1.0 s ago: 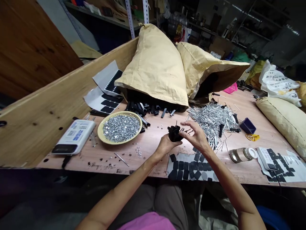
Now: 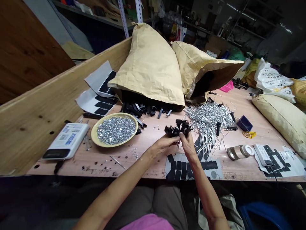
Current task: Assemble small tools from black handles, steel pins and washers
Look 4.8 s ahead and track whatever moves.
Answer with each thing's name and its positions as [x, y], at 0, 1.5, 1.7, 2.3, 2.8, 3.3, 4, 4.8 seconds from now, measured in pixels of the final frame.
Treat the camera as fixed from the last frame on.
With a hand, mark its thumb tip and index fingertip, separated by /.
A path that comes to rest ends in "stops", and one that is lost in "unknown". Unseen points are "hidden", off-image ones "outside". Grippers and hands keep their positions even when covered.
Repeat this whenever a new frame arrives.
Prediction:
bunch of black handles with steel pins: [178, 130] [177, 124] [180, 125] [175, 124] [167, 127] stops
black handle with steel pin: hidden hidden hidden hidden hidden [158, 138] [113, 179] [126, 171]
left hand: [182, 137]/[182, 133] [183, 129]/[182, 123] [185, 131]/[182, 124] [178, 124]/[175, 123] [165, 128]/[165, 130] [158, 124]/[158, 127] [128, 163]/[135, 160] [139, 157]/[146, 152]

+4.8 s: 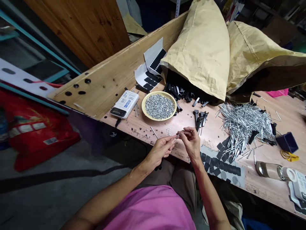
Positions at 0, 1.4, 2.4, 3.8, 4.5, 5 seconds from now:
black handle with steel pin: [165, 147] [173, 149] [176, 147] [176, 151] stops
black handle with steel pin: hidden hidden hidden [158, 155] [164, 153] [163, 152]
left hand: [179, 140]/[180, 136] [185, 144]/[186, 146] [187, 141]/[189, 145] [170, 136]/[169, 135] [179, 138]/[181, 136] [180, 141]/[182, 139]
right hand: [179, 133]/[183, 130] [186, 142]/[182, 143] [190, 134]/[191, 139] [171, 130]/[167, 132] [180, 132]/[182, 130] [182, 136]/[179, 135]

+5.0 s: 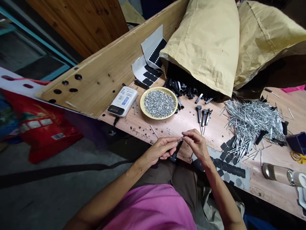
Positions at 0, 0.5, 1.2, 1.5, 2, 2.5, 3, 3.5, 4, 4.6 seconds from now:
black handle with steel pin: [163, 154] [164, 151] [167, 149] [167, 150] [169, 149] [169, 149] [169, 148] [170, 147] [171, 142] hidden
black handle with steel pin: hidden hidden hidden hidden hidden hidden hidden [201, 116] [199, 115] [169, 151]
left hand: [180, 143]/[184, 140] [182, 146]/[184, 145] [184, 143]/[186, 143] [184, 142]/[186, 142] [185, 140]/[185, 141] [183, 140]/[185, 139] [187, 140]/[189, 140] [186, 139]/[187, 139] [181, 132]/[182, 132] [178, 136]/[183, 144]
right hand: [183, 137]/[180, 136] [186, 141]/[181, 141] [186, 138]/[183, 138] [188, 136]/[184, 134] [187, 135]/[184, 133] [186, 134]/[182, 133] [188, 135]/[185, 133] [190, 133]/[186, 131] [197, 122]/[199, 123] [182, 145]/[175, 142]

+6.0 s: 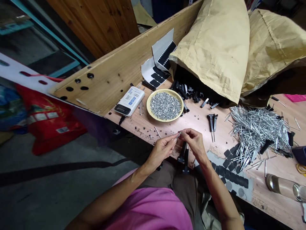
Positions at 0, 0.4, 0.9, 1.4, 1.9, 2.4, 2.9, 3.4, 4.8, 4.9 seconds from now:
black handle with steel pin: [164, 158] [165, 157] [161, 159] [164, 161] [167, 159] [168, 160] [168, 165] [173, 160] [172, 162] [172, 162]
left hand: [180, 140]/[180, 134] [180, 140]/[180, 132] [181, 149]/[186, 143] [185, 146]/[187, 142] [188, 144]/[190, 141] [190, 145]/[193, 138] [192, 154]/[193, 152] [187, 149]/[193, 146] [196, 150]/[196, 149] [196, 150]/[196, 149]
right hand: [180, 132]/[180, 133] [183, 135]/[178, 134] [185, 143]/[183, 141] [187, 138]/[187, 136] [191, 138]/[195, 135] [194, 140]/[191, 135] [195, 149]/[192, 149] [194, 145]/[192, 144] [198, 146]/[193, 144] [197, 146]/[193, 145]

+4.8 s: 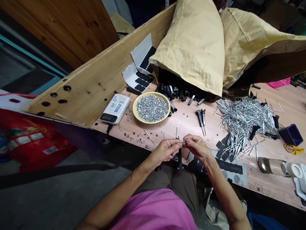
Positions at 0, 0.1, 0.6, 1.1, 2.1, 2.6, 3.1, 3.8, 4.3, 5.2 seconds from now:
black handle with steel pin: [163, 160] [163, 160] [164, 161] [161, 159] [163, 158] [166, 157] [172, 152] [174, 151] stops
left hand: [184, 144]/[187, 144] [184, 144]/[187, 144] [183, 143]/[186, 143] [182, 145]/[186, 144] [184, 148]/[186, 149] [185, 147]/[188, 147] [191, 139]/[192, 136] [194, 139]/[195, 136] [193, 142]/[196, 141] [189, 140]/[193, 140]
right hand: [186, 140]/[183, 140] [185, 141]/[183, 140] [184, 140]/[181, 139] [186, 141]/[182, 141] [186, 146]/[182, 147] [186, 145]/[180, 146] [193, 133]/[187, 133] [197, 136]/[191, 133] [196, 138]/[193, 141] [192, 136]/[191, 137]

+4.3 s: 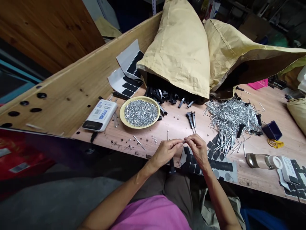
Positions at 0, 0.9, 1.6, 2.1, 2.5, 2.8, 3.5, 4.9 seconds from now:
black handle with steel pin: [165, 154] [165, 154] [165, 153] [162, 150] [162, 152] [157, 153] [157, 153] hidden
black handle with steel pin: [190, 120] [190, 120] [190, 120] [190, 120] [191, 121] [183, 130] [132, 171] [148, 164]
left hand: [183, 143]/[186, 143] [179, 142]/[183, 142] [178, 141]/[181, 142] [171, 135]/[173, 138] [167, 133]/[168, 132] [180, 153]/[188, 146] [143, 153]/[148, 150] [162, 146]/[168, 139]
right hand: [186, 139]/[183, 142] [182, 137]/[181, 139] [180, 136]/[179, 137] [190, 131]/[190, 129] [200, 133]/[198, 134] [195, 146]/[194, 149] [156, 136]/[153, 139] [166, 142]/[166, 140]

